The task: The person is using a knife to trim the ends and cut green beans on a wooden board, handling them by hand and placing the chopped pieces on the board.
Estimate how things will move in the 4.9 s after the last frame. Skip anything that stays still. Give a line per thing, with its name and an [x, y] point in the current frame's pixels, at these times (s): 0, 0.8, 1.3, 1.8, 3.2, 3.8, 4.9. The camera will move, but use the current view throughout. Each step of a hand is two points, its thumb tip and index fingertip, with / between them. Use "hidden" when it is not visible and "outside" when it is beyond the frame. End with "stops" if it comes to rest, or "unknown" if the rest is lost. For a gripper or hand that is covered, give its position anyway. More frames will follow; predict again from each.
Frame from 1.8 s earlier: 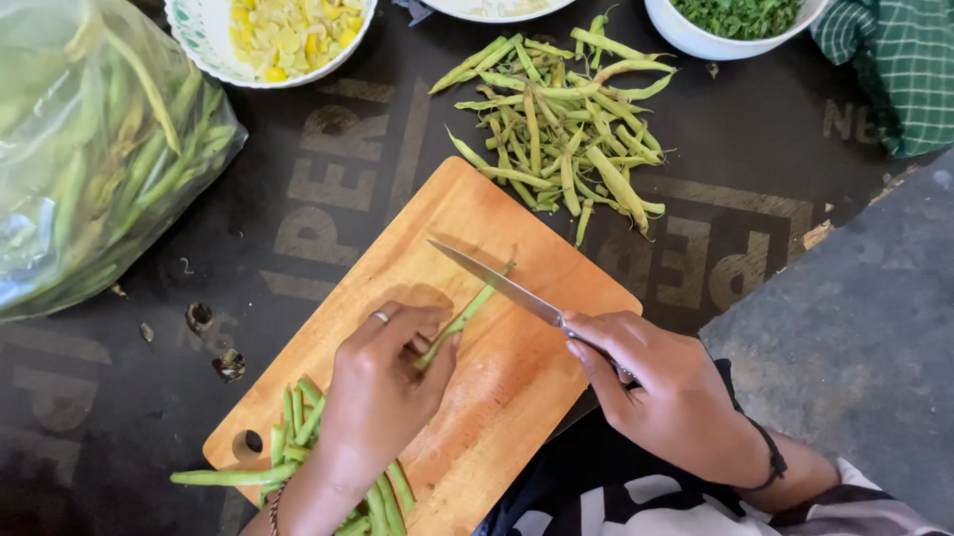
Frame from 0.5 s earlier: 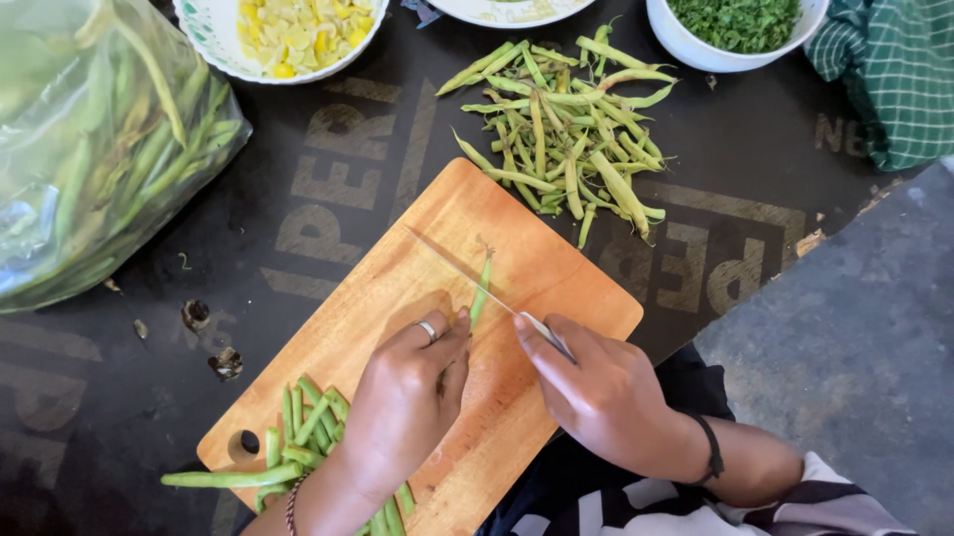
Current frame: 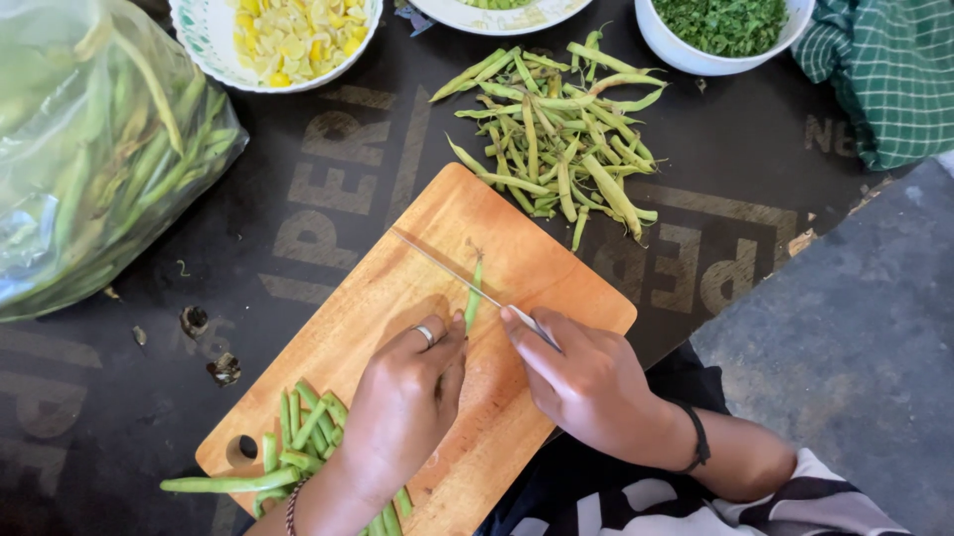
kitchen knife with dark handle: [481, 293] [472, 288] [451, 269] [519, 245] [520, 214] [537, 216] [530, 226]
single green bean: [471, 310] [470, 309] [469, 305] [439, 355] [397, 430] [385, 426] [385, 426]
left hand: [460, 357]/[465, 332] [461, 351]/[464, 335] [464, 353]/[462, 353] [427, 361]/[435, 350] [403, 458]/[424, 458] outside [95, 55]/outside
right hand: [533, 355]/[507, 309] [529, 357]/[499, 305] [502, 341]/[471, 288] [556, 288]/[551, 279] [558, 253]/[564, 222] [571, 254]/[580, 220] [566, 267]/[571, 243]

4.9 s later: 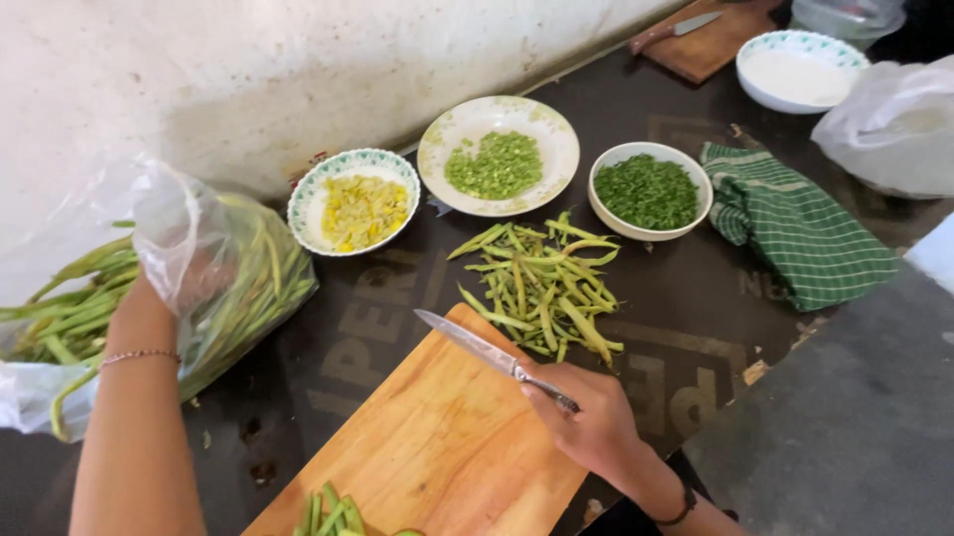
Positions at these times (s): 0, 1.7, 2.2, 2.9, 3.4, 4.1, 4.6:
handful of whole green beans: hidden hidden hidden [19, 249] [12, 255] outside outside
right hand: [527, 389]/[528, 370] [523, 376]/[522, 357] [527, 384]/[526, 362] [519, 377]/[517, 350] stops

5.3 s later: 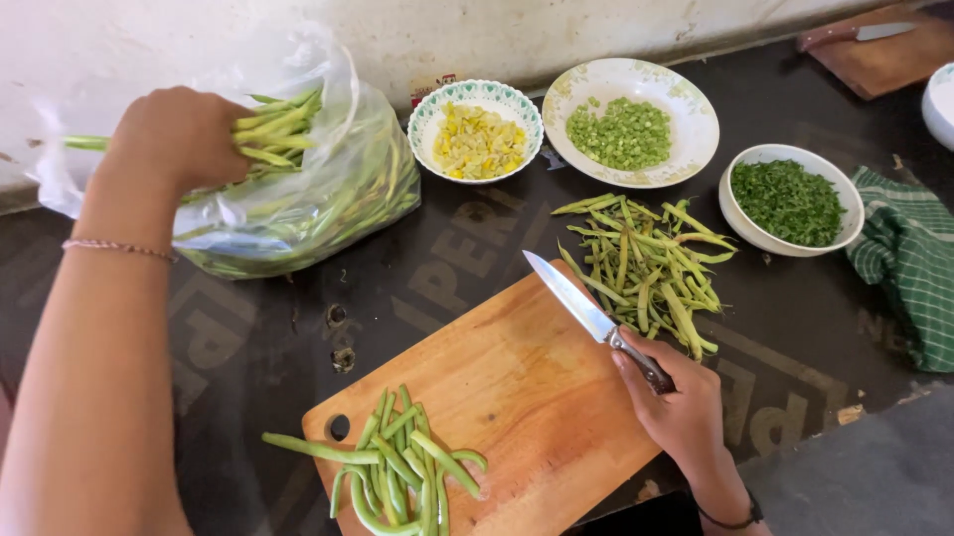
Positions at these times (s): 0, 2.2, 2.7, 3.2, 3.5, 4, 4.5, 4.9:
kitchen knife with dark handle: [598, 322] [598, 322] [599, 320] [598, 323] [598, 327] [614, 367] [582, 383] [550, 350]
handful of whole green beans: [224, 138] [269, 64] [436, 231] [467, 240] stops
short thin green bean: hidden hidden [510, 294] [510, 294] [514, 283] [546, 355] [540, 360] [535, 365]
left hand: [250, 159]/[254, 126] [265, 121]/[265, 83] [457, 238]/[452, 228] [495, 244]/[477, 210] [521, 289]/[505, 291] [546, 369]/[543, 360] [538, 373]/[537, 368] [534, 380]/[534, 366]
right hand: [618, 356]/[626, 330] [619, 355]/[626, 329] [623, 354]/[630, 329] [622, 358]/[628, 333] [621, 362]/[627, 336] [632, 405]/[636, 382] [617, 439]/[610, 404] [574, 391]/[567, 362]

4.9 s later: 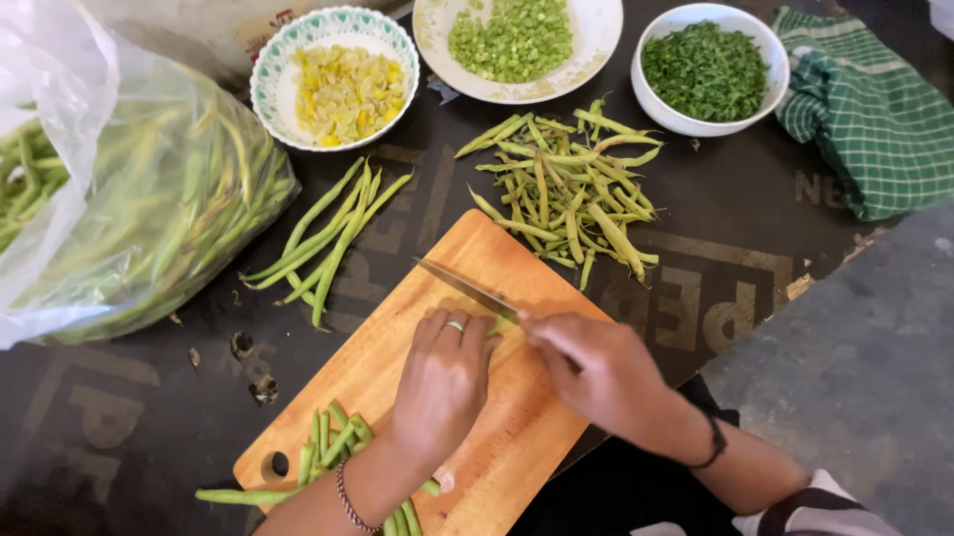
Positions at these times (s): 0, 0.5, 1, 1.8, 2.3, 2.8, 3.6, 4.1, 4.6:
kitchen knife with dark handle: [501, 308] [588, 283] [542, 351] [560, 302] [555, 279] [532, 284] [537, 278] [573, 268] [541, 277]
short thin green bean: [490, 326] [491, 333] [489, 347] [455, 384] hidden hidden hidden hidden hidden
long green bean: [334, 256] [334, 256] [334, 256] [334, 256] [334, 256] [334, 256] [352, 231] [484, 339] [525, 407]
left hand: [491, 344]/[488, 329] [485, 405]/[504, 371] [469, 422]/[485, 386] [449, 445]/[466, 409] [382, 477]/[393, 433] [338, 290]/[325, 272] [346, 248]/[334, 246] [464, 360]/[454, 344] [508, 373]/[478, 331]
right hand: [537, 346]/[522, 318] [617, 321]/[618, 296] [587, 383]/[572, 357] [594, 336]/[572, 312] [588, 317]/[589, 291] [565, 314]/[565, 289] [567, 313]/[567, 285] [600, 309]/[608, 277] [574, 317]/[576, 282]

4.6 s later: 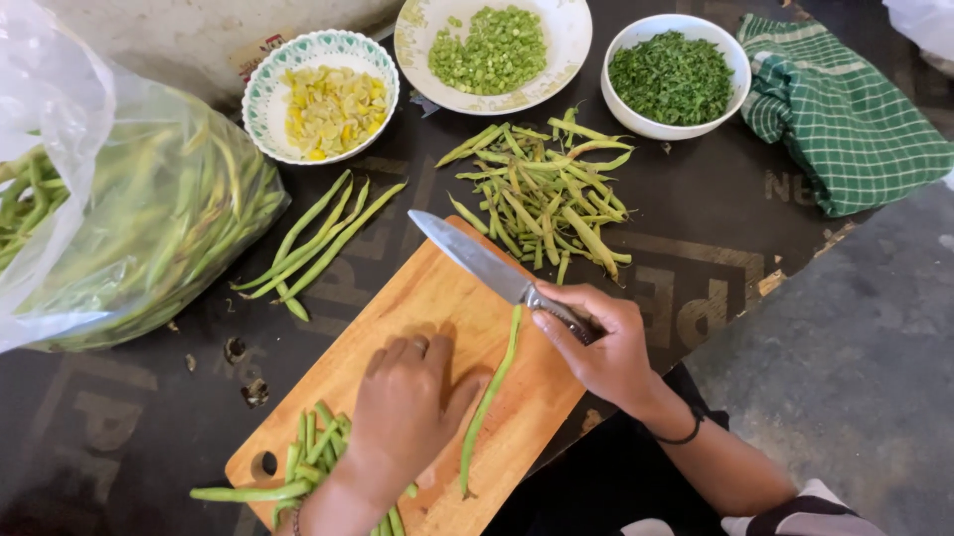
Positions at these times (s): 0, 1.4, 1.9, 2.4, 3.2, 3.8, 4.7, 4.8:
kitchen knife with dark handle: [505, 280] [520, 334] [517, 344] [507, 355] [470, 348] [579, 306] [503, 348] [497, 351]
long green bean: [487, 396] [449, 346] [449, 344] [447, 349] [452, 354] [455, 397] [429, 350] [429, 350]
left hand: [478, 370]/[449, 332] [456, 399]/[452, 337] [441, 400]/[444, 341] [443, 412]/[444, 348] [450, 401]/[445, 361] [437, 431]/[469, 402] [431, 368]/[436, 341] [427, 365]/[434, 337]
right hand: [538, 316]/[537, 283] [556, 362]/[548, 341] [553, 372]/[549, 354] [550, 393]/[527, 356] [528, 405]/[488, 358] [609, 346]/[608, 317] [545, 385]/[528, 354] [542, 391]/[519, 353]

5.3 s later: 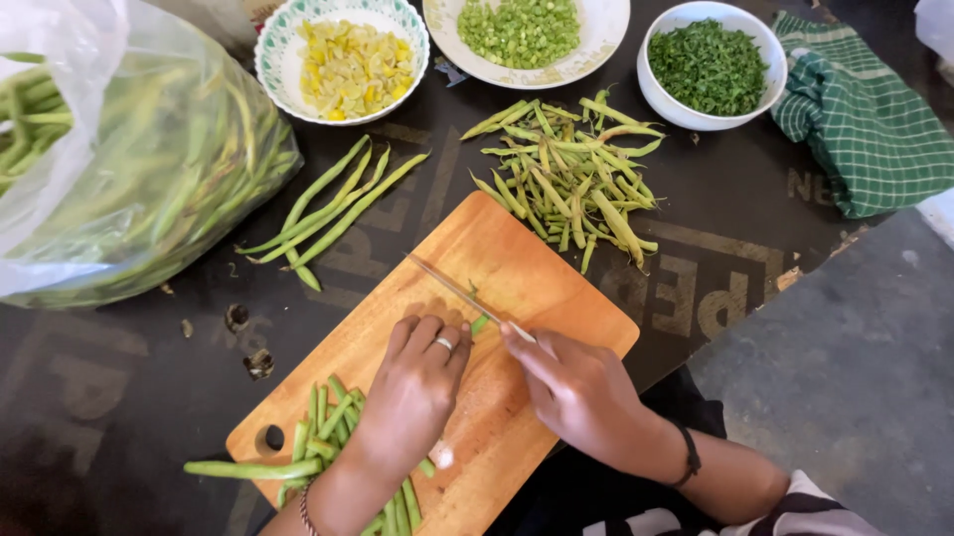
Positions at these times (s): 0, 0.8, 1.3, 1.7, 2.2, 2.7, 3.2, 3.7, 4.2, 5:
kitchen knife with dark handle: [489, 314] [573, 267] [551, 270] [552, 278] [553, 273] [599, 268] [554, 303] [515, 310] [505, 316] [582, 342]
long green bean: [464, 341] [475, 471] hidden hidden hidden hidden hidden hidden hidden hidden
long pale green bean: [353, 211] [353, 211] [353, 211] [353, 211] [404, 190] [446, 211] [463, 328] [465, 331] [474, 341] [466, 339]
pile of trimmed green beans: [337, 453] [378, 459] [364, 447] [360, 449] [330, 461] stops
left hand: [451, 367]/[463, 324] [493, 499]/[485, 466] [470, 509]/[464, 448] [453, 527]/[462, 459] [416, 202]/[406, 183] [437, 243]/[443, 205] [452, 373]/[474, 300] [448, 382]/[471, 303] [447, 376]/[479, 306] [472, 353]/[456, 337]
right hand: [530, 364]/[503, 322] [599, 306]/[605, 277] [579, 304]/[578, 269] [582, 311]/[583, 278] [591, 311]/[593, 279] [625, 315]/[638, 287] [591, 347]/[589, 316] [560, 363]/[541, 320] [561, 383]/[531, 333] [614, 384]/[621, 369]

